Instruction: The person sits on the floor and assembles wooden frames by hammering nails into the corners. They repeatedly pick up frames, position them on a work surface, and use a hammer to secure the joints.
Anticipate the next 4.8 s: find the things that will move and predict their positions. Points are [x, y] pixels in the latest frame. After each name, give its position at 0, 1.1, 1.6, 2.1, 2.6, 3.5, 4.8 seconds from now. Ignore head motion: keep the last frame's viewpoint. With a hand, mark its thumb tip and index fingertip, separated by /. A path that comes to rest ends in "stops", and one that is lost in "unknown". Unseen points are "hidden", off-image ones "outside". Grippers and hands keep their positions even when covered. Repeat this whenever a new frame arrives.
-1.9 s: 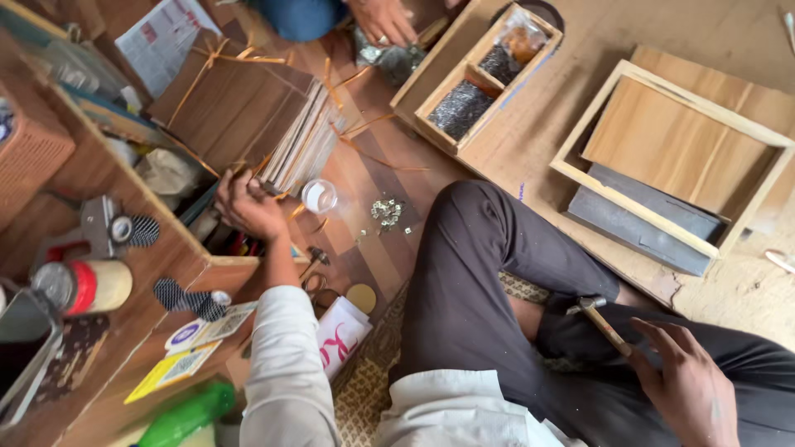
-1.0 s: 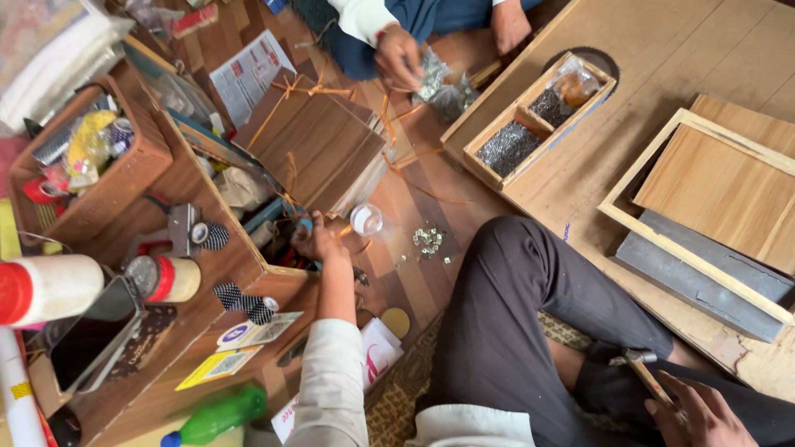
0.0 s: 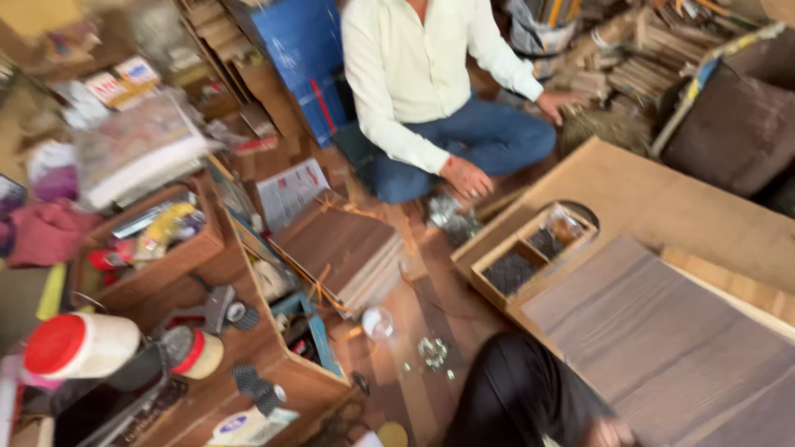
dark brown wood-grain panel: [677, 354] [734, 361] [717, 346] [686, 331] [706, 337] [695, 332] [705, 333]
left hand: [632, 400]/[627, 389] [610, 356]/[621, 338] [590, 339]/[594, 325] [577, 326]/[581, 314] [591, 330]/[595, 321] [581, 328]/[581, 317] [644, 317]/[661, 289]

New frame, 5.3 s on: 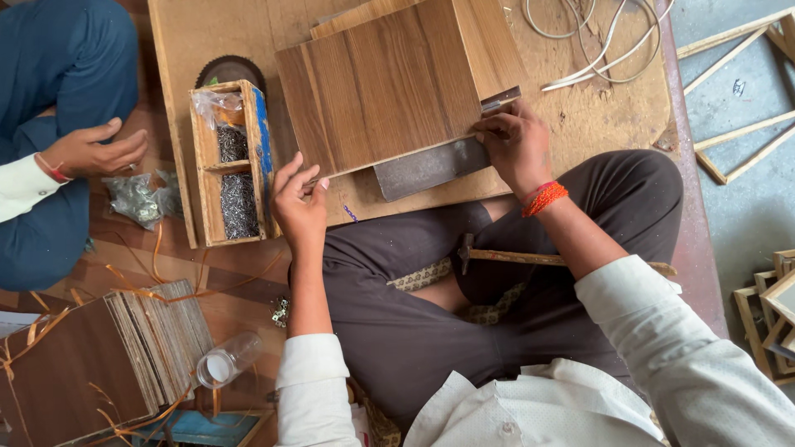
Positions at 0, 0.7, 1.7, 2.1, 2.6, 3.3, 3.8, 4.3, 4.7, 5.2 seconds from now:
wooden-handled hammer: [540, 258] [540, 258] [540, 258] [540, 258] [536, 264] [524, 169] [563, 148] [517, 156] stops
dark brown wood-grain panel: [379, 87] [380, 95] [380, 99] [383, 103] [378, 106] [378, 112] [380, 114] [380, 112] [379, 109] [382, 99]
left hand: [325, 181]/[315, 165] [284, 182]/[273, 171] [240, 204]/[236, 196] [343, 142]/[344, 136] [460, 130]/[452, 127] [469, 135]/[459, 132] [459, 134]/[459, 126] [449, 139]/[458, 101] [448, 139]/[457, 99] [358, 159]/[341, 143]
right hand: [480, 135]/[477, 123] [487, 136]/[477, 128] [487, 136]/[476, 128] [488, 136]/[478, 133] [534, 263]/[521, 228] [553, 222]/[547, 178] [570, 210]/[578, 170] [554, 207]/[545, 167] [553, 215]/[541, 175] [543, 219]/[531, 177]

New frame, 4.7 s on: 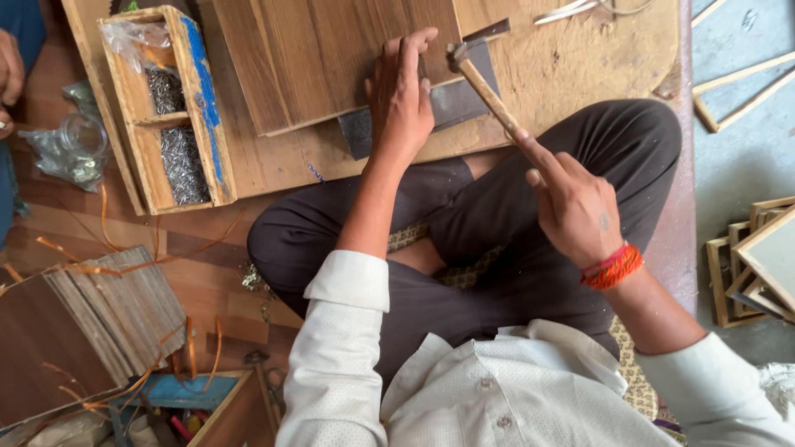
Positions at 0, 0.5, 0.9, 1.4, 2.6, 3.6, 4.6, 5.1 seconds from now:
wooden-handled hammer: [501, 112] [496, 109] [486, 107] [441, 108] [442, 119] [412, 138] [415, 133] [422, 129]
dark brown wood-grain panel: [338, 47] [341, 34] [407, 41] [370, 64] [370, 64] [383, 65] [355, 80] [336, 85]
left hand: [421, 85]/[430, 35] [318, 110]/[295, 91] [346, 124]/[338, 107] [213, 137]/[196, 123] [171, 170]/[166, 160] [359, 108]/[349, 109] [343, 124]/[334, 103] [343, 125]/[333, 103]
right hand: [535, 177]/[525, 132] [525, 180]/[514, 134] [506, 170]/[498, 125] [472, 170]/[452, 129] [473, 176]/[453, 134] [453, 188]/[428, 150] [461, 185]/[433, 144] [454, 188]/[427, 154]

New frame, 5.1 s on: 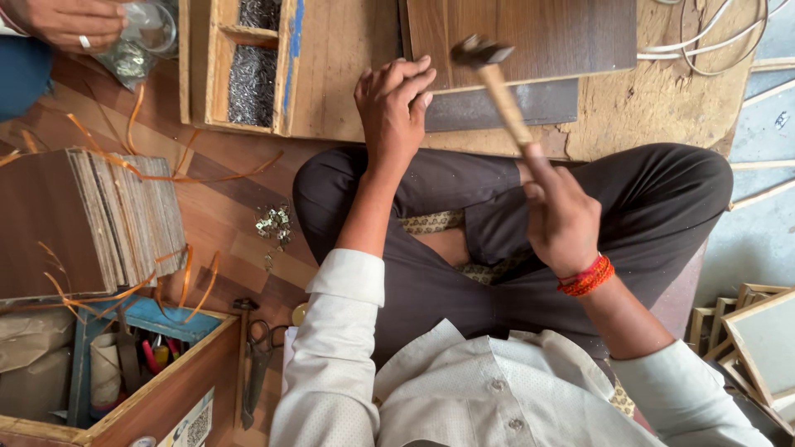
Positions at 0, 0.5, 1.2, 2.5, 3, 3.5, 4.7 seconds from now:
wooden-handled hammer: [512, 118] [682, 105] [578, 118] hidden hidden hidden [516, 132]
dark brown wood-grain panel: [522, 30] [523, 34] [523, 34] hidden hidden [390, 12] [500, 39]
left hand: [430, 95]/[430, 71] [260, 90]/[261, 84] [325, 53]/[328, 49] unknown
right hand: [531, 180]/[523, 138] [650, 153]/[690, 107] [574, 192]/[590, 144] unknown

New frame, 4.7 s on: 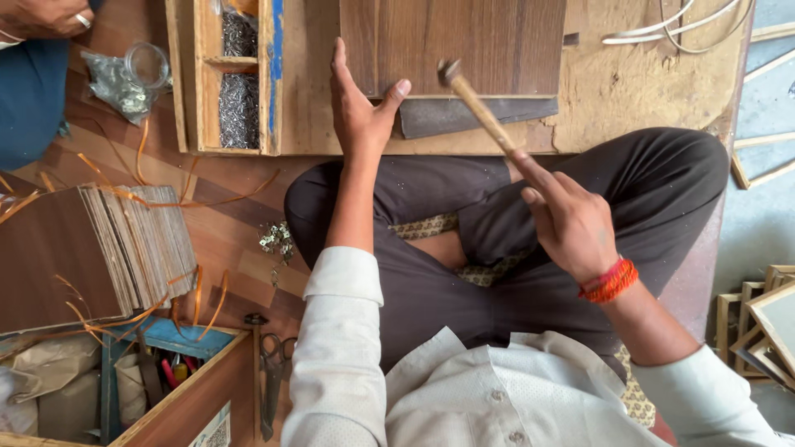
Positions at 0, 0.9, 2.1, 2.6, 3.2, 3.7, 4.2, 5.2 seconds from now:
wooden-handled hammer: [491, 124] [522, 246] [522, 246] [522, 246] [522, 246] [522, 246] [537, 226] [580, 102]
dark brown wood-grain panel: [452, 35] outside outside outside [432, 33] [433, 33] [423, 38] [413, 48]
left hand: [408, 81]/[335, 38] [354, 46]/[352, 58] [408, 70]/[392, 60] [257, 68]/[251, 58] [255, 103]/[249, 102] [428, 56]/[431, 41] [493, 71]/[488, 66] [505, 83]/[496, 78]
right hand: [531, 195]/[524, 153] [548, 214]/[553, 178] [551, 66]/[578, 28] [519, 89]/[523, 74] [500, 97]/[501, 88] [493, 95]/[495, 92] [532, 257]/[531, 196] [585, 192]/[593, 142]

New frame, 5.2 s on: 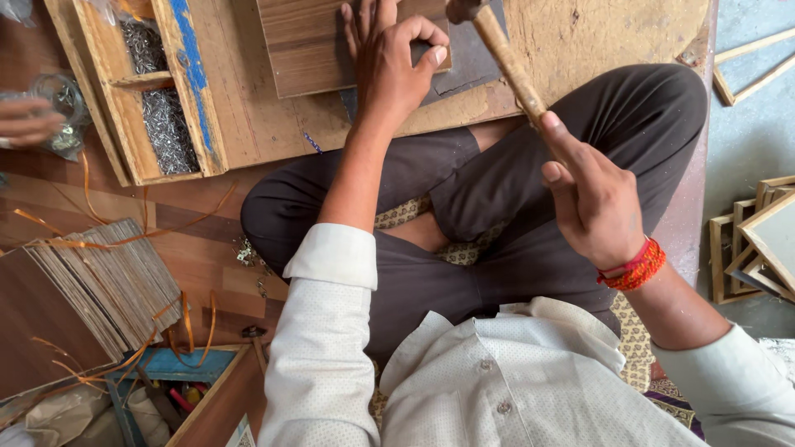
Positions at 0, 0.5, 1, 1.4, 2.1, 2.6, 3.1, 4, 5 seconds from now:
wooden-handled hammer: [515, 77] [500, 99] [557, 111] [504, 103] [546, 113] [552, 102] [493, 123] [475, 109] [468, 123]
dark brown wood-grain panel: [335, 27] [339, 19] [335, 30] [337, 22] [378, 19] [378, 19] [378, 19] [388, 29] [385, 38]
left hand: [446, 48]/[435, 44] [424, 49]/[433, 21] [425, 51]/[435, 18] [423, 55]/[430, 6] [302, 114]/[312, 94] [183, 133]/[179, 129] [175, 131]/[166, 134] [404, 60]/[393, 59] [392, 69]/[370, 23]
right hand: [543, 165]/[542, 111] [534, 170]/[529, 122] [547, 164]/[544, 122] [534, 171]/[534, 126] [546, 171]/[568, 129] [548, 158]/[566, 107] [511, 173]/[512, 129] [514, 172]/[505, 126] [519, 175]/[498, 138]

